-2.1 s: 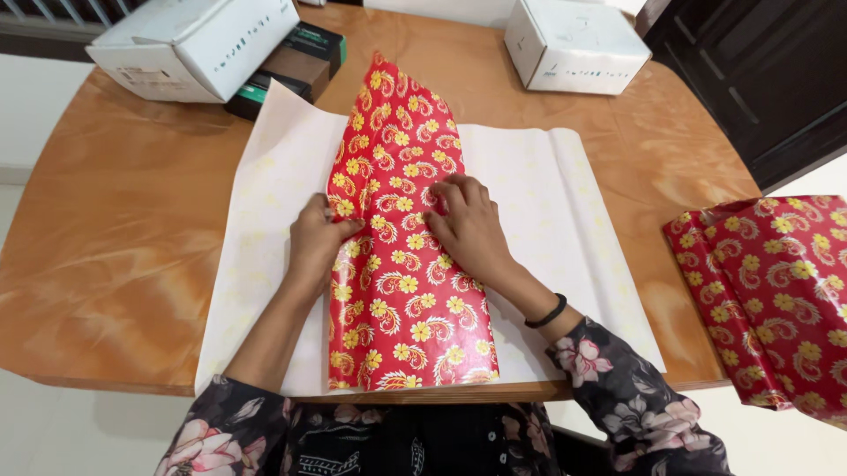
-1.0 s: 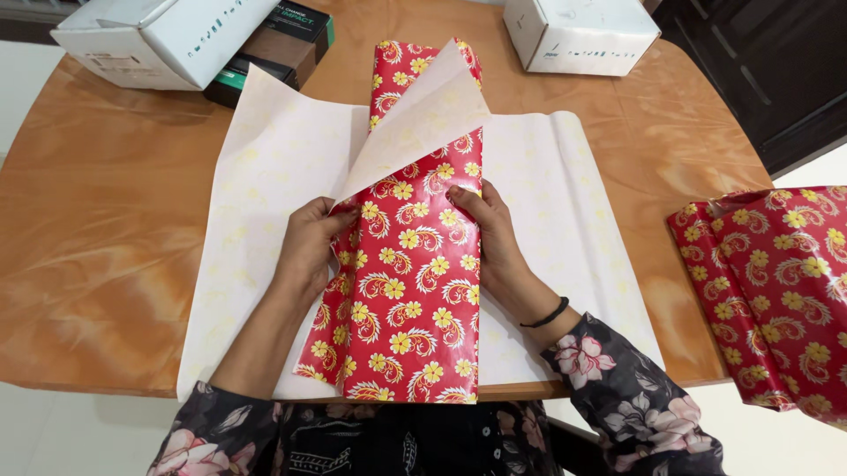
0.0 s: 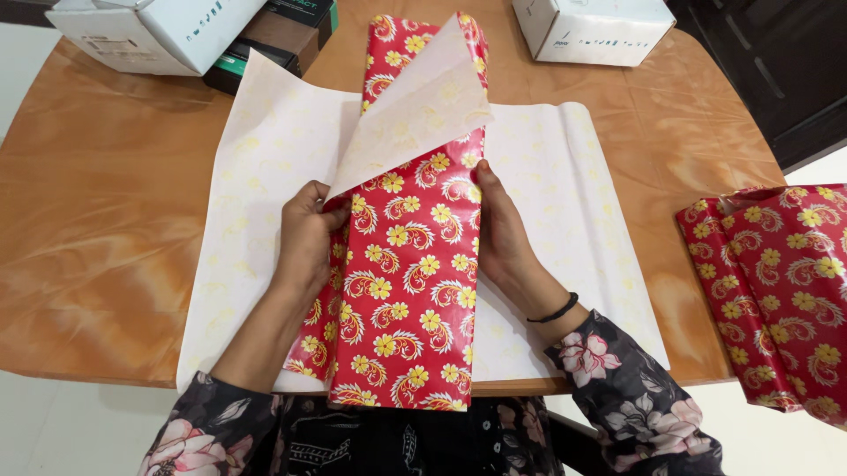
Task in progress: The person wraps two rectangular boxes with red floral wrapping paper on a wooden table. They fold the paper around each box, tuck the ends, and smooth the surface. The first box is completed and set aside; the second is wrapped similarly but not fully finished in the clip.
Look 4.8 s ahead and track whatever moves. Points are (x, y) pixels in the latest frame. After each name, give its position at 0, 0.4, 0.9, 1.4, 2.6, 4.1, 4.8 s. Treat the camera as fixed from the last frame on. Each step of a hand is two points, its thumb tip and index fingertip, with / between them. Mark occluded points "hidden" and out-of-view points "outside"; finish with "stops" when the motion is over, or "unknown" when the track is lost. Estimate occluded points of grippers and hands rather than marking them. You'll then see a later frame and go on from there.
long box wrapped in red floral paper: (413, 218) (412, 214) (417, 212) (412, 208) (428, 195) (483, 184) (513, 161)
left hand: (346, 210)/(347, 198) (346, 205)/(347, 193) (301, 136)/(300, 136) (504, 176)/(502, 95) (355, 164)/(359, 158) (407, 152)/(419, 144) (473, 218)/(453, 153)
right hand: (483, 168)/(450, 169) (459, 178)/(445, 171) (470, 178)/(460, 163) (481, 179)/(465, 154) (481, 171)/(466, 149) (542, 161)/(508, 143) (570, 185)/(551, 125)

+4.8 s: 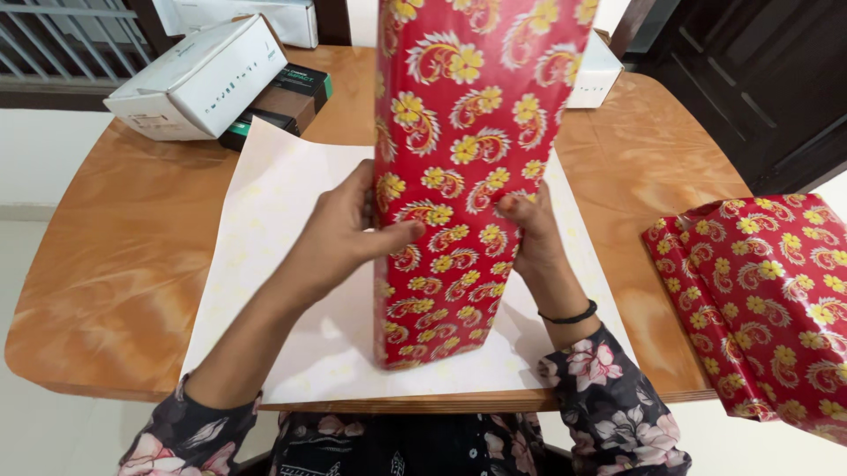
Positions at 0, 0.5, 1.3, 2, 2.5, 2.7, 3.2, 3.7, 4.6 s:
long box wrapped in red floral paper: (457, 185) (457, 215) (419, 280) (420, 272) (418, 269) (418, 268) (423, 263) (418, 263) (423, 274)
left hand: (419, 229)/(407, 181) (404, 230)/(416, 187) (372, 289)/(389, 268) (360, 289)/(388, 265) (393, 317)/(388, 282) (397, 331)/(402, 307) (385, 384)/(396, 343) (374, 382)/(389, 344) (361, 374)/(376, 336)
right hand: (506, 202)/(495, 157) (500, 177)/(500, 125) (412, 260)/(408, 218) (433, 258)/(412, 234) (477, 392)/(451, 387) (477, 393)/(457, 388) (516, 354)/(498, 344) (499, 376)/(484, 344) (501, 356)/(501, 314)

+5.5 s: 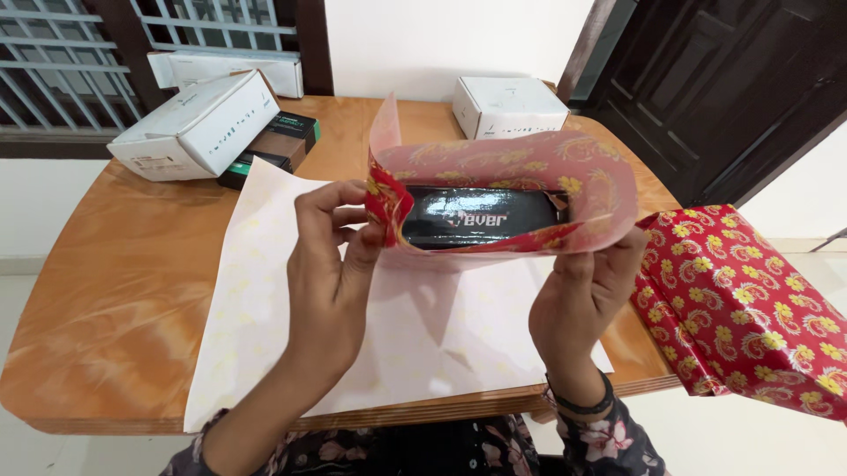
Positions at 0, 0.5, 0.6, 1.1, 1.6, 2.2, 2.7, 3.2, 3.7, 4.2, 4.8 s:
long box wrapped in red floral paper: (490, 218) (512, 229) (509, 231) (503, 231) (491, 227) (486, 234) (477, 229) (454, 249) (433, 246) (483, 220) (430, 189)
left hand: (376, 222)/(363, 191) (427, 289)/(376, 224) (422, 290)/(370, 231) (418, 288)/(403, 233) (430, 283)/(418, 230) (428, 252)/(404, 253) (421, 250)/(395, 170) (391, 235)/(409, 211) (355, 218)/(392, 202) (456, 296)/(439, 203) (403, 202)/(411, 178)
right hand: (583, 248)/(596, 233) (611, 254)/(659, 212) (597, 256)/(640, 221) (566, 263)/(618, 231) (568, 254)/(565, 231) (548, 245)/(562, 261) (539, 237)/(569, 152) (547, 243)/(540, 220) (520, 304)/(509, 226) (540, 208)/(543, 179) (490, 159)/(493, 147)

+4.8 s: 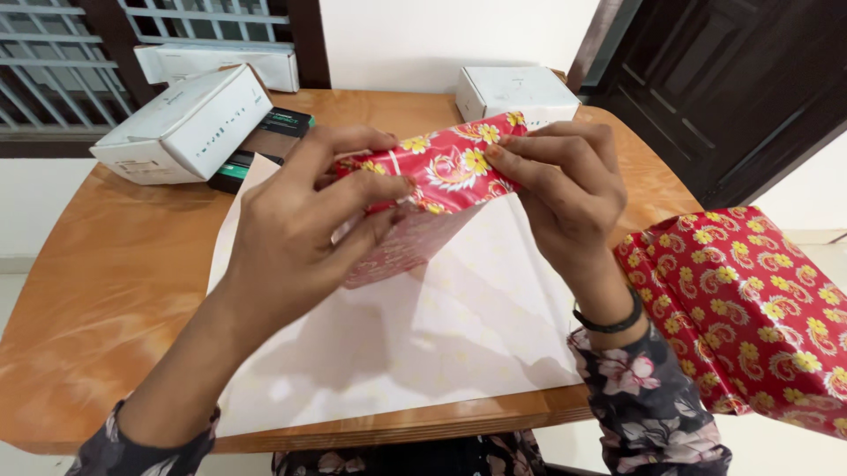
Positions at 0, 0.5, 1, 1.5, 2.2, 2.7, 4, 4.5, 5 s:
long box wrapped in red floral paper: (423, 198) (400, 189) (402, 188) (403, 182) (410, 191) (410, 196) (474, 211) (446, 235) (432, 241)
left hand: (394, 214)/(400, 189) (358, 190)/(386, 180) (352, 185)/(376, 170) (369, 167)/(371, 144) (446, 125)/(410, 71) (434, 155)/(398, 95) (378, 359)/(395, 349) (352, 389)/(382, 383) (359, 310)/(312, 234)
right hand: (491, 163)/(494, 149) (475, 156)/(473, 148) (460, 161)/(494, 161) (458, 130)/(461, 122) (464, 130)/(462, 117) (488, 255)/(491, 224) (479, 306)/(485, 256) (468, 316)/(462, 269) (464, 316)/(455, 261)

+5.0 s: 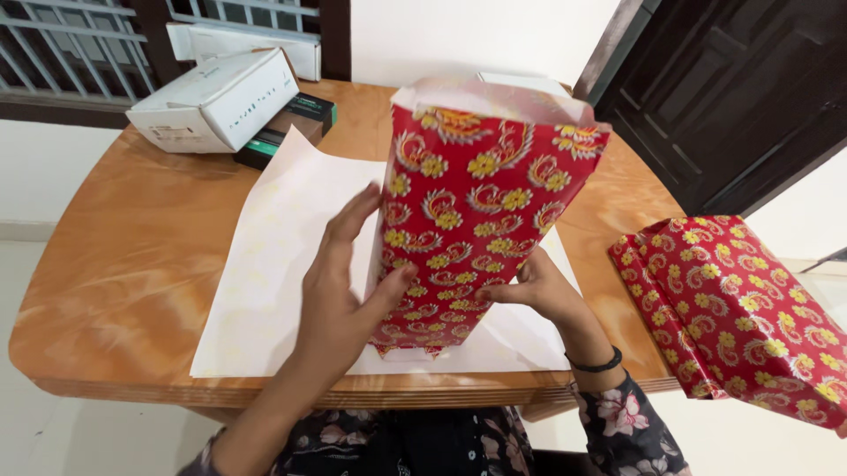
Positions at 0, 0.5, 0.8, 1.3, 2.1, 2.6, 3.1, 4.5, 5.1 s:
long box wrapped in red floral paper: (466, 218) (468, 230) (476, 238) (476, 254) (470, 267) (475, 268) (468, 273) (473, 265) (518, 349)
left hand: (405, 267)/(370, 195) (419, 253)/(383, 175) (428, 264)/(396, 168) (439, 234)/(404, 192) (414, 216)/(420, 185) (431, 245)/(433, 223) (426, 297)/(420, 243) (348, 286)/(346, 192) (403, 320)/(396, 335)
right hand: (482, 295)/(476, 245) (528, 268)/(580, 209) (532, 250)/(604, 183) (554, 247)/(600, 198) (569, 212)/(566, 167) (585, 223)/(582, 217) (524, 291)/(556, 209) (512, 266)/(527, 227) (538, 400)/(573, 327)

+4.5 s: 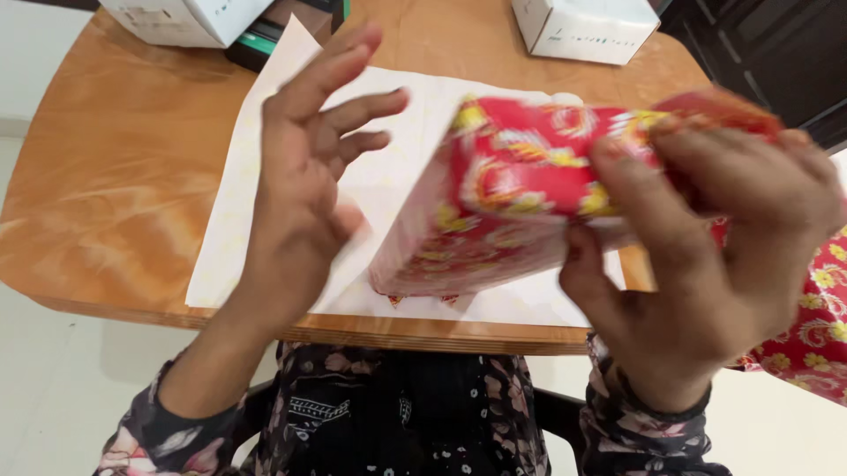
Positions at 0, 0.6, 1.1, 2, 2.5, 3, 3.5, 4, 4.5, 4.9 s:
long box wrapped in red floral paper: (516, 205) (543, 301) (626, 363) (619, 282) outside (844, 276) (841, 282) outside outside outside
left hand: (350, 223)/(355, 90) (415, 251)/(406, 265) (418, 269)/(430, 286) (504, 213)/(500, 178) (817, 70)/(818, 64) (759, 145)/(746, 149) (768, 152)/(758, 153) (780, 148)/(761, 154) (791, 150)/(749, 136) (725, 168)/(697, 150)
right hand: (567, 211)/(605, 161) (583, 386)/(643, 301) (760, 418)/outside (780, 451)/(749, 404) outside outside outside outside outside outside

